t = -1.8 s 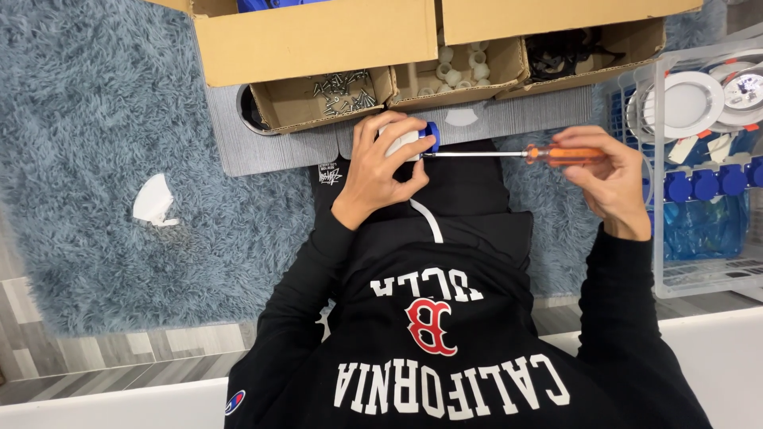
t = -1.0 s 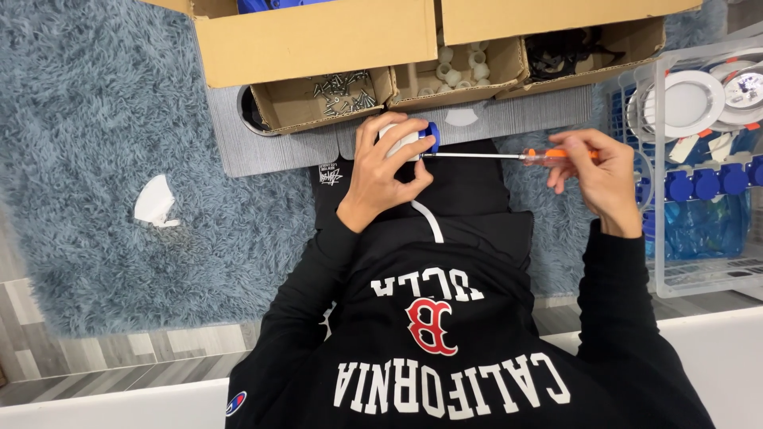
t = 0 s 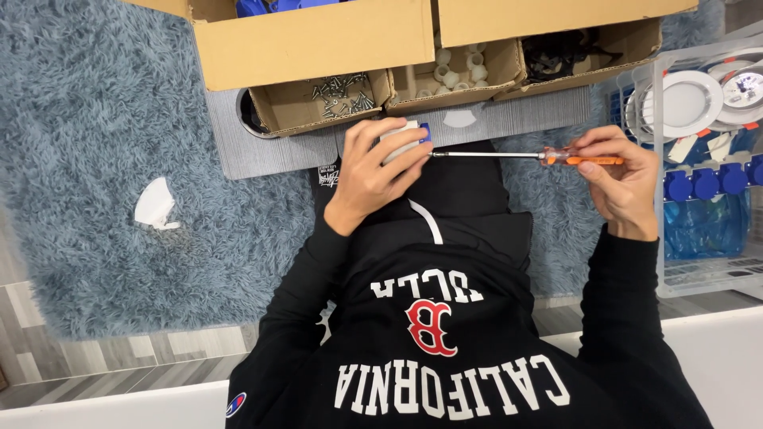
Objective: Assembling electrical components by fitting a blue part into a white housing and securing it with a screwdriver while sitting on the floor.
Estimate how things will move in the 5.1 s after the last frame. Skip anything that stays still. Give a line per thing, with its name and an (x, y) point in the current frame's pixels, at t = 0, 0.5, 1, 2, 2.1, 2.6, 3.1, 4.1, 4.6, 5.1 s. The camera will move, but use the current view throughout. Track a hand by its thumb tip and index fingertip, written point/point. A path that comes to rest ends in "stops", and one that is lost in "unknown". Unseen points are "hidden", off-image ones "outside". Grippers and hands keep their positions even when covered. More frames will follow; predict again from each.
orange-handled screwdriver: (528, 156) (535, 148) (533, 147) (523, 156) (522, 157) (522, 156) (518, 158) (514, 161) (512, 161) (516, 156)
left hand: (424, 154)/(429, 145) (360, 109)/(350, 118) (422, 162)/(411, 113) (427, 166)/(425, 142) (426, 164)/(424, 145) (425, 160)/(427, 142) (423, 160)/(429, 143) stops
right hand: (580, 169)/(588, 155) (587, 164)/(594, 147) (597, 148)/(596, 137) (581, 156)/(581, 147) (580, 156)/(579, 147) (580, 153)/(578, 145) (574, 145)/(564, 143) (558, 155)/(556, 144) (565, 143)/(549, 143) (557, 168)/(563, 140)

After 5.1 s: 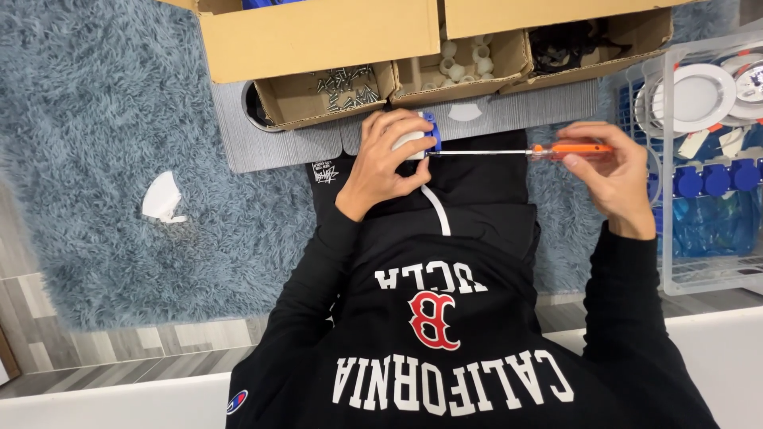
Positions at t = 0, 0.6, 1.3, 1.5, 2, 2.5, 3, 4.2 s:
right hand: (566, 163)/(572, 135) (568, 159)/(566, 136) (561, 158)/(563, 132) (568, 145)/(566, 140) (569, 142)/(553, 150) (558, 173)/(569, 150) (562, 172)/(575, 152) (576, 172)/(588, 165)

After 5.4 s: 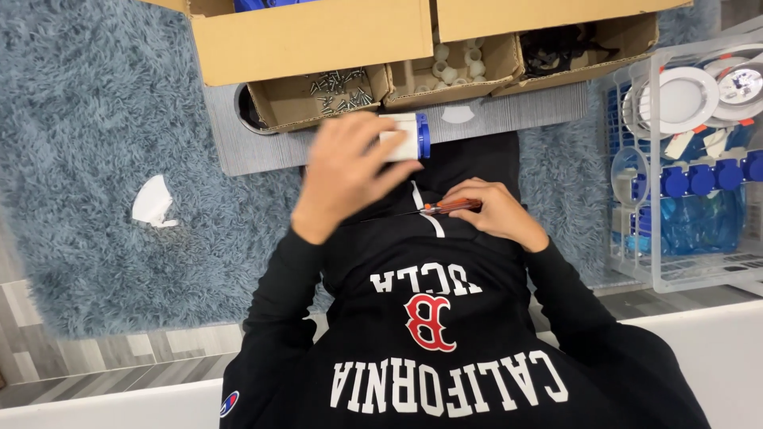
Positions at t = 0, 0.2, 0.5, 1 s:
white socket housing with blue cap: (404, 136) (403, 136) (408, 141) (419, 140)
left hand: (415, 154)/(406, 132) (426, 165)/(436, 118) (420, 156)/(435, 137) (437, 160)/(437, 122)
right hand: (451, 213)/(443, 203) (444, 214)/(439, 202) (446, 204)/(441, 193) (441, 184)/(441, 163)

